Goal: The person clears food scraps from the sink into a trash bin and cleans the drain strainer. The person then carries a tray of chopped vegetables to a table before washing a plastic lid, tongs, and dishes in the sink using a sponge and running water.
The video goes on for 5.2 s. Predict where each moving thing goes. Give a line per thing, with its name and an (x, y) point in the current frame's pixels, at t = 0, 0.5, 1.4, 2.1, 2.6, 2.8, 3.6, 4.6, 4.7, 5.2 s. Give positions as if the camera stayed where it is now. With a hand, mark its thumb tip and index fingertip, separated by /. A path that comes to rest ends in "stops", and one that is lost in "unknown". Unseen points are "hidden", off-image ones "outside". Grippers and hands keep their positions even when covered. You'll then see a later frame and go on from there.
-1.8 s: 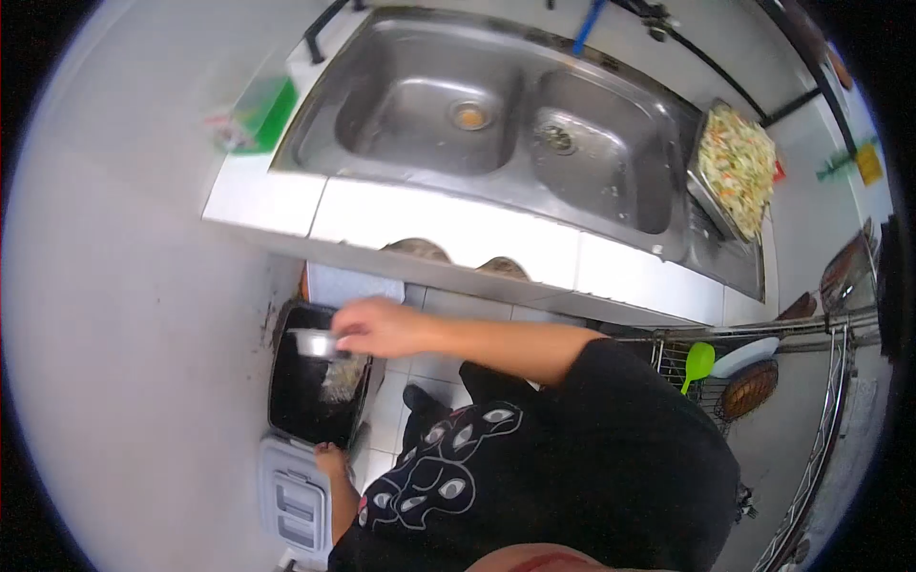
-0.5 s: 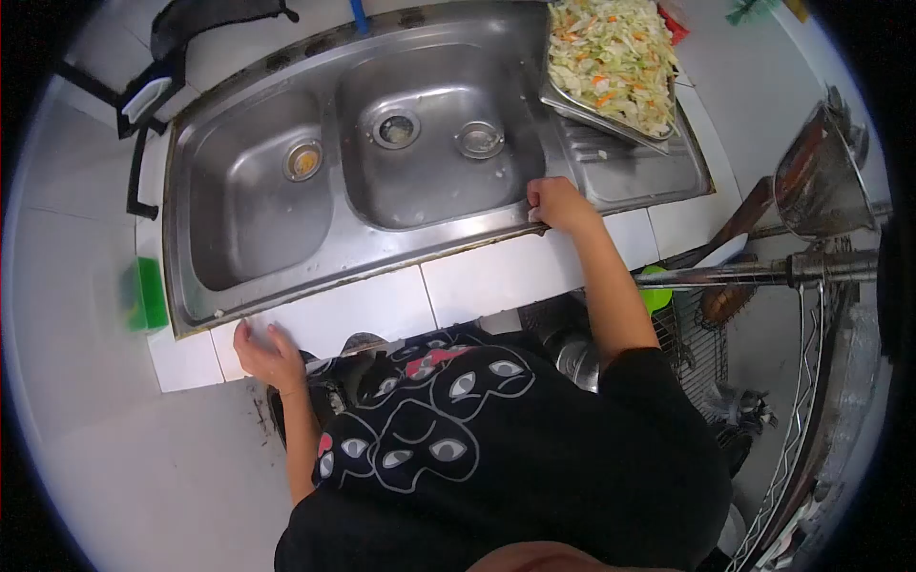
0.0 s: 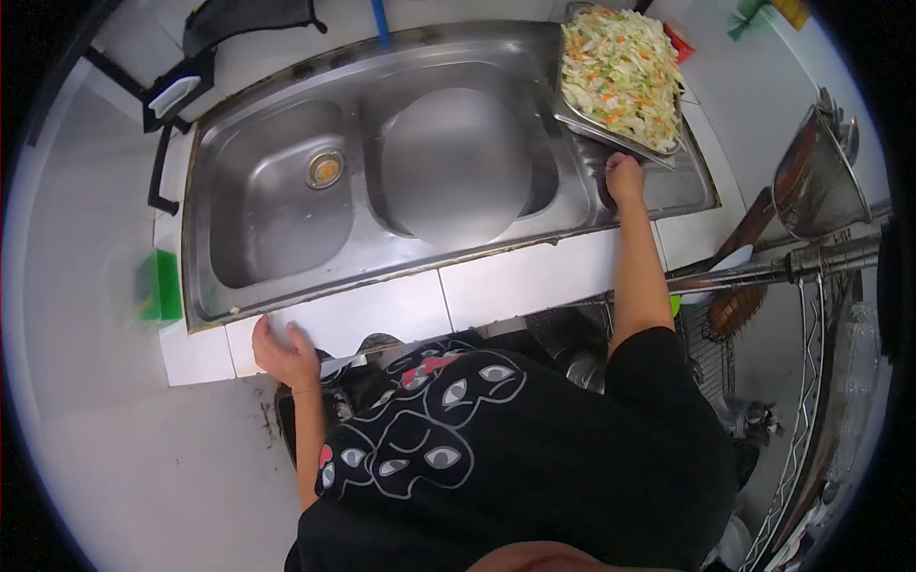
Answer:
clump of vegetable scraps: (414, 144) (414, 144) (410, 148) (409, 149) (409, 150) (410, 151) (410, 151) (407, 150) (407, 150) (422, 125)
right hand: (609, 166)/(608, 163) (464, 176)/(463, 178) (414, 141)/(408, 140) (414, 146)/(404, 145) (415, 149)/(407, 149) (418, 149)/(410, 148) (416, 152)/(406, 151) (416, 156)/(410, 155) (416, 157)/(410, 154) (419, 124)/(418, 121)

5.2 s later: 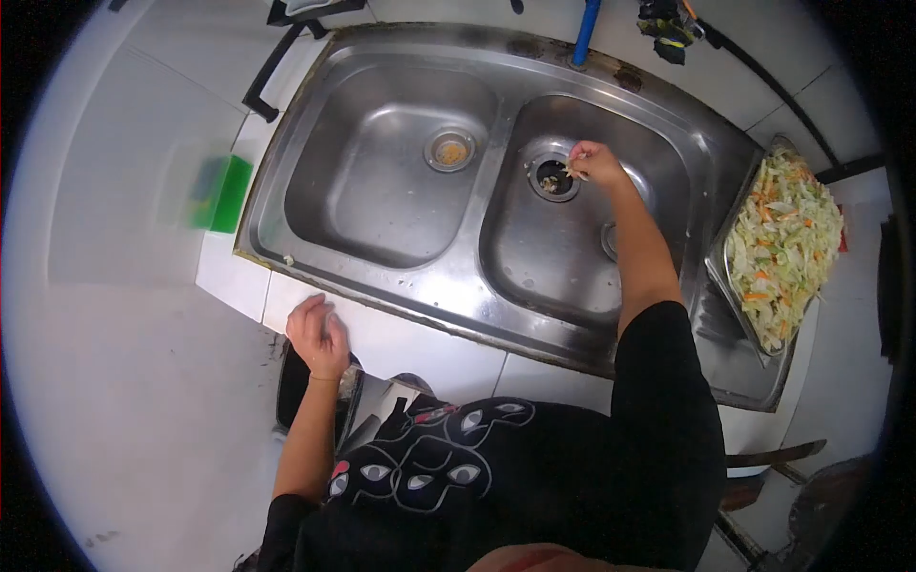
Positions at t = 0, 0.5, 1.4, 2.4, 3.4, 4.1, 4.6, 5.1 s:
clump of vegetable scraps: (574, 170) (332, 249) hidden hidden hidden hidden hidden hidden
left hand: (333, 319)/(330, 308) (311, 372)/(293, 366) (360, 515)/(344, 510) (333, 329)/(303, 310) (336, 329)/(311, 308) (334, 334)/(306, 316) (328, 317)/(299, 299) (328, 315)/(307, 295)
right hand: (570, 166)/(571, 162) (335, 247)/(333, 240) (300, 391)/(296, 392) (629, 195)/(635, 191) (716, 24)/outside (658, 88)/(638, 93) (582, 130)/(572, 130) (565, 179)/(559, 177)

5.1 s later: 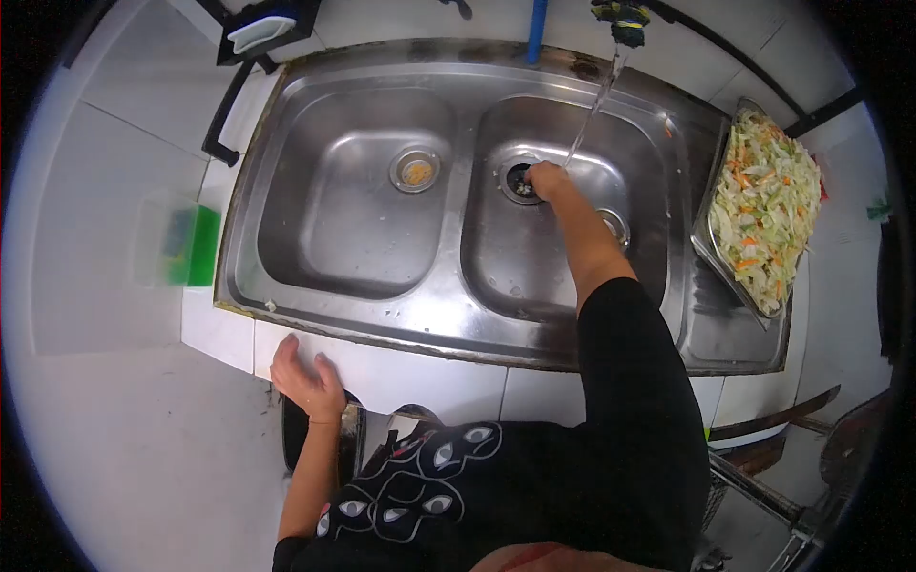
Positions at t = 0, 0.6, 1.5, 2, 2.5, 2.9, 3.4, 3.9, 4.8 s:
metal drain strainer: (613, 229) (613, 229) (546, 174) (552, 194) (546, 171) (578, 225) (596, 310) (596, 267) (596, 267)
left hand: (319, 358)/(294, 341) (320, 356)/(303, 339) (320, 360)/(306, 347) stops
right hand: (536, 181)/(530, 180) (521, 180)/(522, 182) (564, 165)/(567, 161) (566, 202)/(564, 202) (558, 156)/(560, 143) (583, 195)/(571, 180) (611, 282)/(612, 286) (565, 233)/(556, 228) (505, 236)/(498, 226)

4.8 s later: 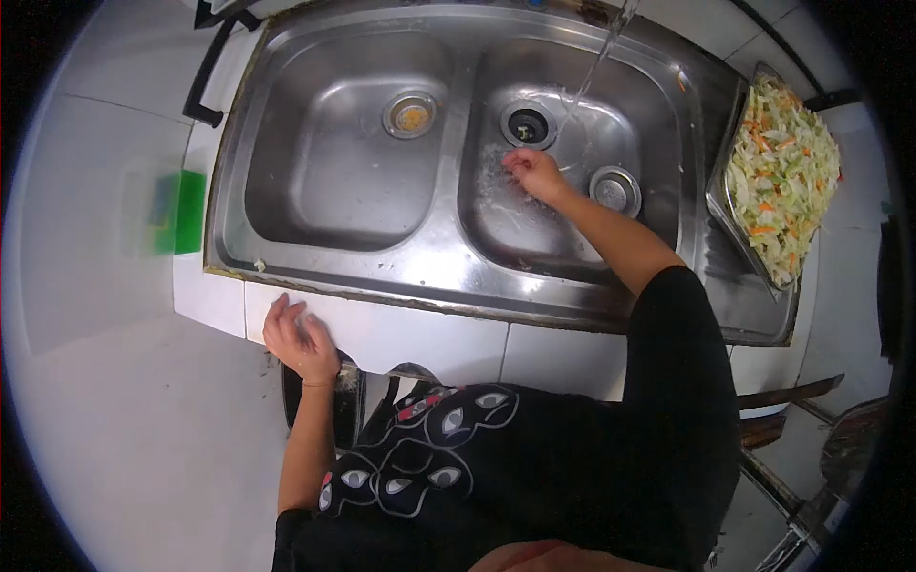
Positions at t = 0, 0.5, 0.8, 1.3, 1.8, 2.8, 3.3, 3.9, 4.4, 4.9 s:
metal drain strainer: (614, 192) (614, 192) (614, 192) (614, 192) (614, 192) (640, 211) (578, 136) (611, 141) stops
left hand: (309, 316)/(301, 306) (312, 316)/(304, 307) (310, 318)/(303, 308) (310, 320)/(303, 310) (309, 321)/(300, 311) (598, 56)/(606, 59) (496, 155)/(495, 149) (487, 179)/(490, 171) stops
right hand: (507, 183)/(499, 172) (510, 192)/(503, 172) (579, 259)/(586, 262) (557, 69)/(549, 74) (531, 138)/(536, 125) (627, 238)/(631, 234) (580, 177)/(574, 169) (553, 132)/(551, 131) (528, 123)/(527, 126) (525, 120)/(527, 123)

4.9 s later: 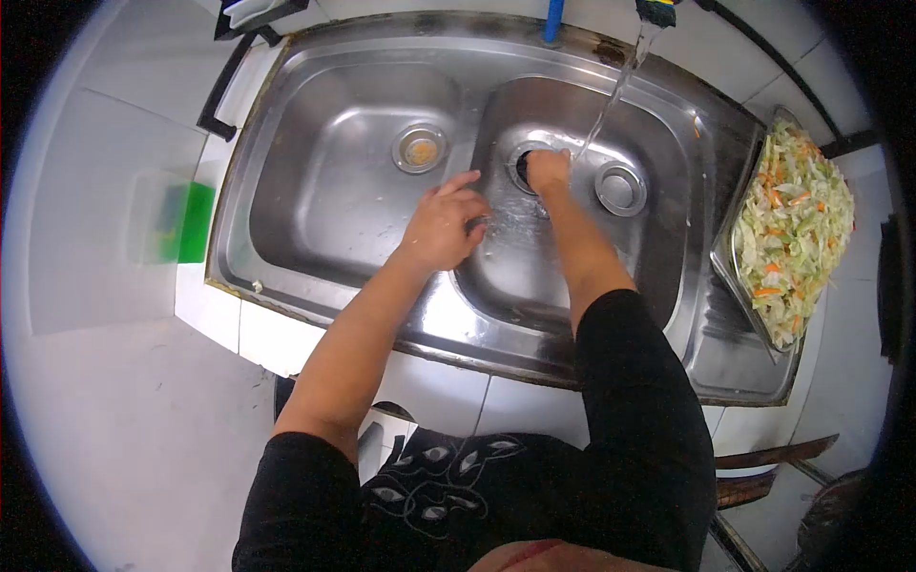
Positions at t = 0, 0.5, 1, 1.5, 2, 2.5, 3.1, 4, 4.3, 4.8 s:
metal drain strainer: (620, 189) (620, 189) (620, 189) (620, 189) (620, 189) (620, 189) (620, 189) (620, 189) (618, 191) (532, 175)
left hand: (480, 228)/(484, 216) (480, 228)/(484, 216) (480, 226)/(485, 216) (480, 228)/(485, 216) (477, 229)/(481, 220) (393, 287)/(390, 260) (237, 493)/(229, 489) (310, 447)/(310, 446) (292, 429)/(290, 424) (332, 464)/(330, 460)
right hand: (534, 162)/(536, 165) (545, 172)/(543, 166) (531, 164)/(530, 163) (541, 168)/(555, 178) (552, 190)/(551, 191) (607, 235)/(607, 232) (240, 417)/(240, 410) (562, 233)/(573, 209) (609, 223)/(622, 198) (548, 205)/(543, 179)

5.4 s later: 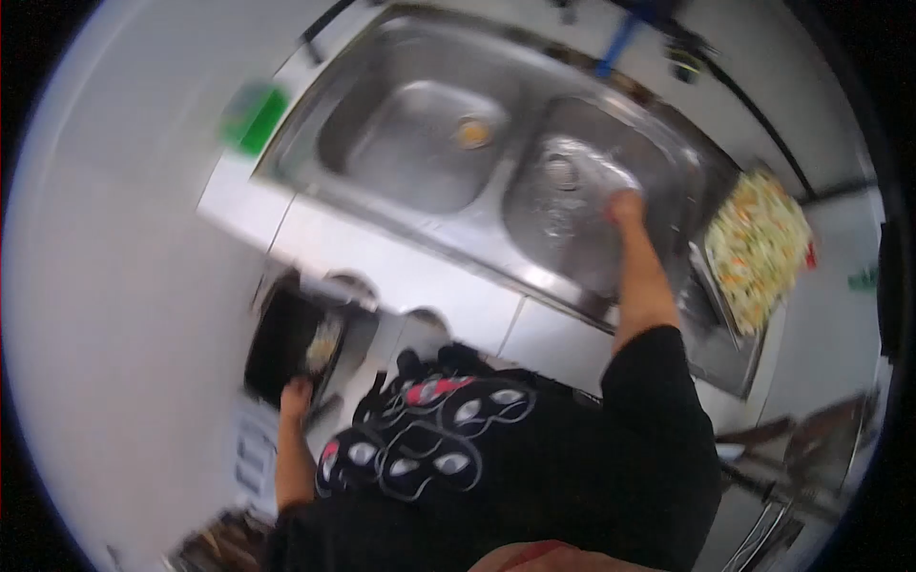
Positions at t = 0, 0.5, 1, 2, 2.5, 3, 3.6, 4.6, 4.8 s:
white rectangular plastic lid: (332, 276) (332, 276) (332, 276) (373, 299) (415, 348) (375, 456) (259, 558) (621, 282) (616, 260)
dark pan with metal handle: (395, 283) (395, 283) (395, 283) (432, 323) (450, 326) (430, 412) (312, 476) (575, 258) (567, 246)
left hand: (310, 385)/(306, 383) (312, 380)/(311, 374) (323, 403)/(310, 385) (326, 394)/(307, 378) (326, 394)/(305, 372) (310, 408)/(295, 381) (285, 431)/(271, 411) (266, 382)/(249, 370) (237, 320)/(221, 307)
right hand: (610, 204)/(613, 206) (555, 247)/(550, 222) (381, 321)/(377, 307) (434, 335)/(439, 327) (466, 405)/(471, 396) (432, 514)/(445, 504) outside/(434, 568) (567, 302)/(570, 309) (553, 275)/(555, 283)

